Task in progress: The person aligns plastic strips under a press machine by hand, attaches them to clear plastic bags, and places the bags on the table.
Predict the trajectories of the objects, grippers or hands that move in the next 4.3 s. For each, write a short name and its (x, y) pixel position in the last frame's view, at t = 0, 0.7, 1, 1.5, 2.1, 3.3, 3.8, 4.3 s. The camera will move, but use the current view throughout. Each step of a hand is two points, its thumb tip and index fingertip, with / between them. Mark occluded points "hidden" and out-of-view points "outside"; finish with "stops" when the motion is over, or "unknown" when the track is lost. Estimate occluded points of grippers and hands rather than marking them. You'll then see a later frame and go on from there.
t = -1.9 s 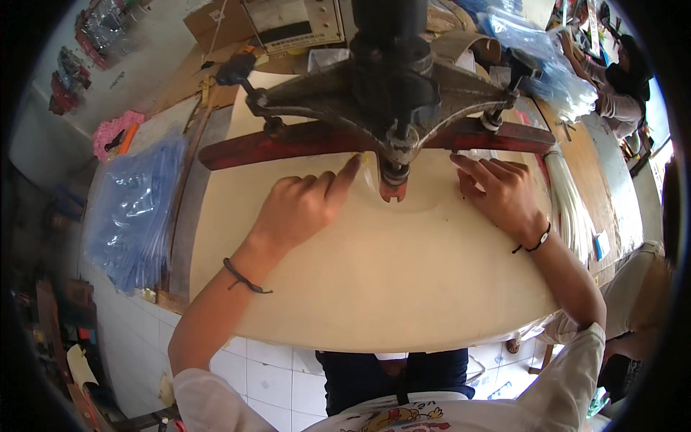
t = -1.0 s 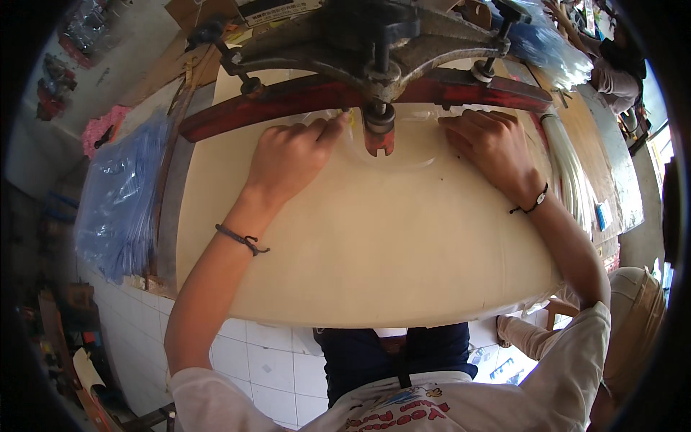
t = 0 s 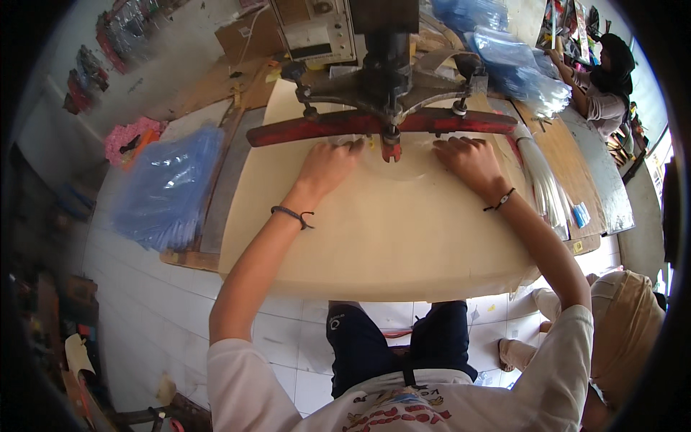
clear plastic bag: (408, 141) (349, 183) (367, 233) (389, 252) (396, 270) (403, 267) (400, 268) (396, 266)
clear plastic handle strip: (399, 178) (409, 216) (468, 218) (481, 217) (467, 234) (415, 257) stops
left hand: (346, 154)/(355, 142) (336, 236)/(338, 227) (400, 291)/(407, 269) (408, 234)/(414, 200) (406, 236)/(407, 200) (326, 240)/(322, 228) (320, 233)/(317, 218) (322, 249)/(317, 219)
right hand: (441, 154)/(439, 148) (420, 182)/(415, 175) (435, 191)/(426, 184) (453, 168)/(438, 171) (449, 197)/(440, 191) (457, 212)/(445, 202) (457, 201)/(450, 183) (450, 210)/(451, 191)

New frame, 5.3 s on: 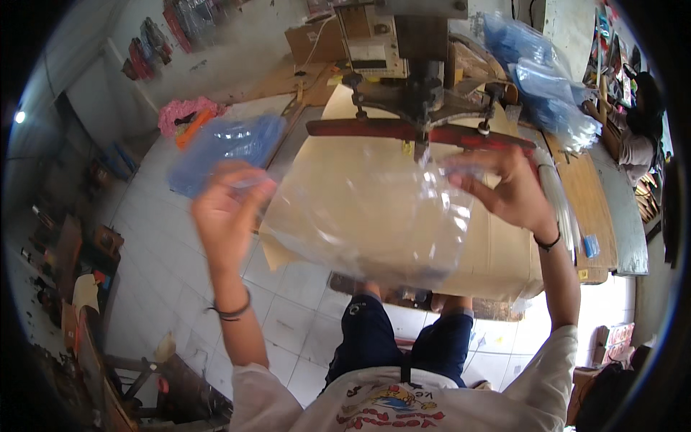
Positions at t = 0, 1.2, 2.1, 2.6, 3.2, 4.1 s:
clear plastic bag: (365, 214) (355, 223) (384, 179) (425, 170) (427, 168) (408, 167)
left hand: (260, 186)/(252, 173) (341, 301)/(347, 281) (336, 203)/(334, 185) (370, 165)/(356, 150) (372, 158)/(366, 144) (359, 160)/(359, 144)
right hand: (449, 188)/(443, 170) (434, 215)/(451, 204) (453, 175)/(455, 169) (479, 165)/(486, 159) (483, 164)/(487, 159) (467, 167)/(469, 163)

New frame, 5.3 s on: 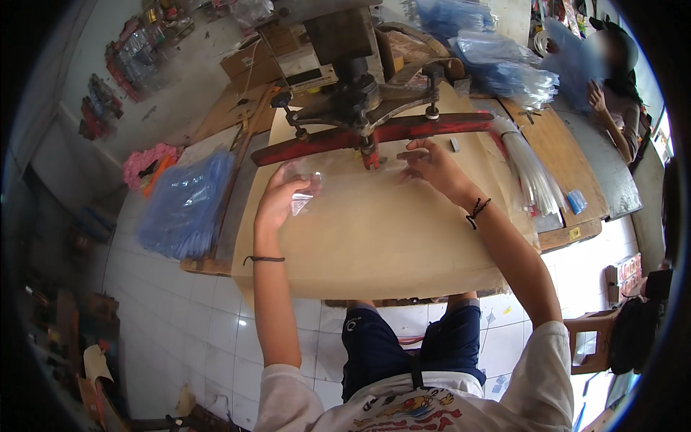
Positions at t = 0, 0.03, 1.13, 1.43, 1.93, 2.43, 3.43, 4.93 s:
clear plastic bag: (351, 171) (350, 171) (388, 154) (391, 151) (398, 152) (396, 154) (398, 151) (403, 153)
left hand: (305, 181)/(303, 162) (306, 181)/(303, 161) (342, 192)/(337, 166) (337, 188)/(345, 167) (332, 179)/(343, 161) (342, 173)/(345, 162) (344, 168)/(351, 156) (358, 178)/(364, 153)
right hand: (408, 159)/(406, 148) (408, 158)/(407, 148) (430, 165)/(441, 143) (444, 171)/(437, 150) (452, 165)/(442, 155) (449, 160)/(450, 158) (444, 157)/(437, 148) (438, 168)/(443, 147)

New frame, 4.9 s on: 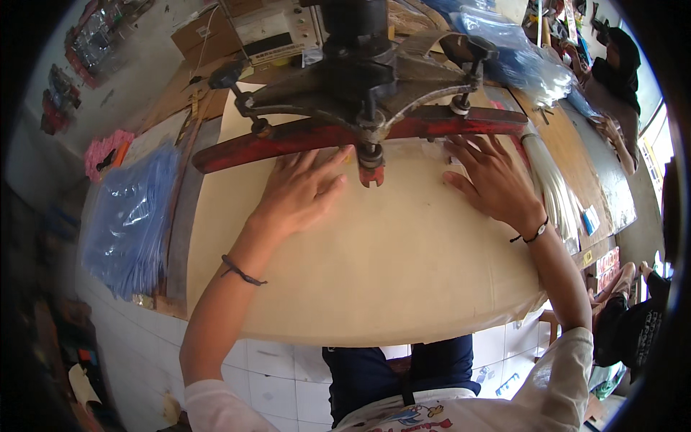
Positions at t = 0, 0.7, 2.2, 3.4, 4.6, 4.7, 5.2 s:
left hand: (338, 183)/(346, 147) (330, 184)/(330, 176) (354, 195)/(365, 159) (321, 202)/(313, 170) stops
right hand: (448, 173)/(452, 144) (447, 191)/(451, 161) (440, 196)/(446, 155) (459, 188)/(458, 151) (461, 191)/(462, 156) stops

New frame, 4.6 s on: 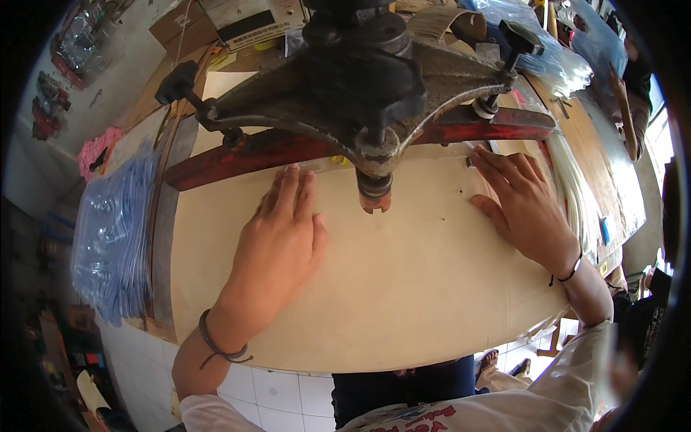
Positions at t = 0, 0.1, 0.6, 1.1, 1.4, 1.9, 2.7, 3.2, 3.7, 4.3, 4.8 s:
clear plastic handle strip: hidden hidden hidden hidden (580, 234) (571, 216) (453, 313) (392, 280) (386, 277) (390, 261) (396, 256)
left hand: (310, 219)/(303, 174) (311, 219)/(303, 175) (315, 219)/(306, 176) (376, 311)/(350, 305) (394, 330)/(354, 318) (396, 329)/(359, 316) (410, 381)/(410, 347) (313, 332)/(308, 329) (314, 281)/(324, 276) (314, 266)/(330, 253) (321, 245)/(330, 235)
right hand: (479, 199)/(482, 157) (480, 199)/(482, 157) (484, 201)/(482, 155) (576, 218)/(577, 206) (602, 241)/(602, 231) (579, 215)/(581, 206) (485, 295)/(483, 285) (462, 248)/(455, 240) (457, 255)/(447, 247) (467, 234)/(452, 229) (470, 233)/(455, 224)

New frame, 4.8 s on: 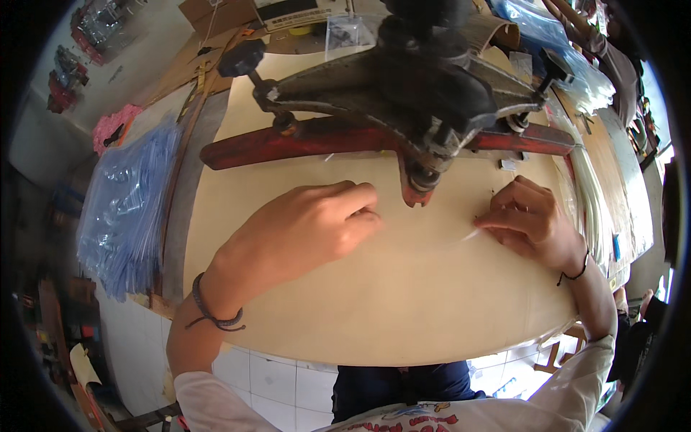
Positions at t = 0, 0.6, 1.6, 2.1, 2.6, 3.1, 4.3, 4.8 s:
clear plastic handle strip: (426, 248) (428, 232) (428, 228) (429, 229) (426, 216) (434, 206) (435, 203) (440, 207)
left hand: (354, 231)/(364, 221) (361, 210)/(374, 200) (363, 193)/(381, 182) (365, 193)/(380, 182) (363, 188)/(375, 166) (352, 194)/(376, 153) (346, 196)/(363, 166) (350, 229)/(351, 208)
right hand: (496, 233)/(484, 222) (494, 226)/(482, 216) (494, 223)/(483, 217) (494, 225)/(484, 218) (495, 210)/(488, 199) (498, 188)/(496, 181) (490, 187)/(490, 178) (505, 212)/(506, 209)

